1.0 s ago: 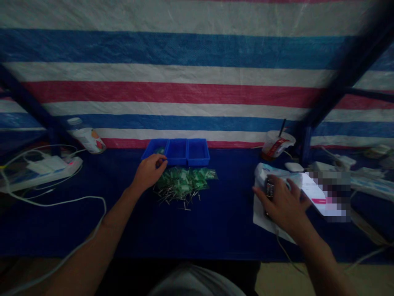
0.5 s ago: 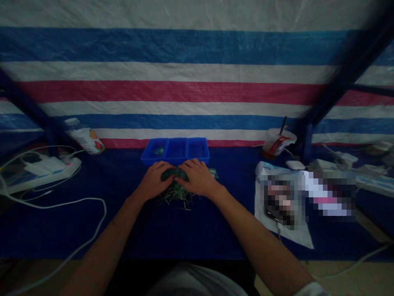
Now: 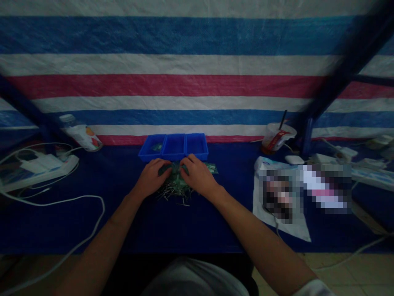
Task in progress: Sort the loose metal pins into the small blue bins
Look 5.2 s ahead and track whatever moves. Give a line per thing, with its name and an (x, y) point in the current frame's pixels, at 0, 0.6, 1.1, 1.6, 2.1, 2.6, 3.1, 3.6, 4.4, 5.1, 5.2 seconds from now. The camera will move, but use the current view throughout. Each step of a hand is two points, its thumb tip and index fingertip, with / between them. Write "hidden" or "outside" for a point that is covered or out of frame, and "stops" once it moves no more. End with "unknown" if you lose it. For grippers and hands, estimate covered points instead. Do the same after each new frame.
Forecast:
small green plastic packet: (164, 169) (164, 173) (166, 166) (166, 165) (165, 163) (165, 157) (152, 138) (156, 145) stops
left hand: (172, 167)/(172, 165) (177, 172)/(177, 170) (171, 171)/(166, 172) (171, 171)/(169, 170) (169, 167)/(169, 166) (168, 163)/(166, 161) (152, 143)/(152, 144) (148, 151)/(152, 146) (169, 159)/(171, 158) (183, 172)/(181, 166) (183, 169)/(181, 169)
right hand: (182, 168)/(180, 167) (175, 169)/(168, 164) (171, 170)/(169, 166) (172, 170)/(171, 169) (175, 173)/(175, 165) (239, 168)/(239, 171) (181, 164)/(178, 163) (179, 176)/(179, 169) (178, 179)/(178, 176) (184, 164)/(180, 163) (185, 162)/(180, 161)

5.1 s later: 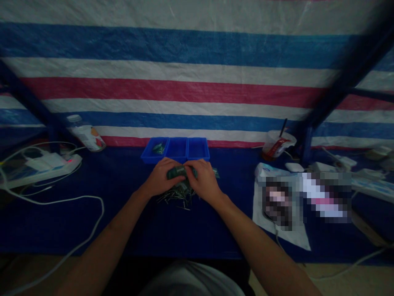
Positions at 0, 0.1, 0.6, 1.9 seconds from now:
small green plastic packet: (176, 173) (177, 171) (180, 165) (160, 149)
left hand: (184, 175)/(183, 170) (185, 172)/(182, 173) (179, 166)/(177, 173) (153, 143)/(149, 153)
right hand: (186, 168)/(182, 167) (187, 166)/(182, 164) (183, 166)/(183, 169) (179, 173)/(183, 180)

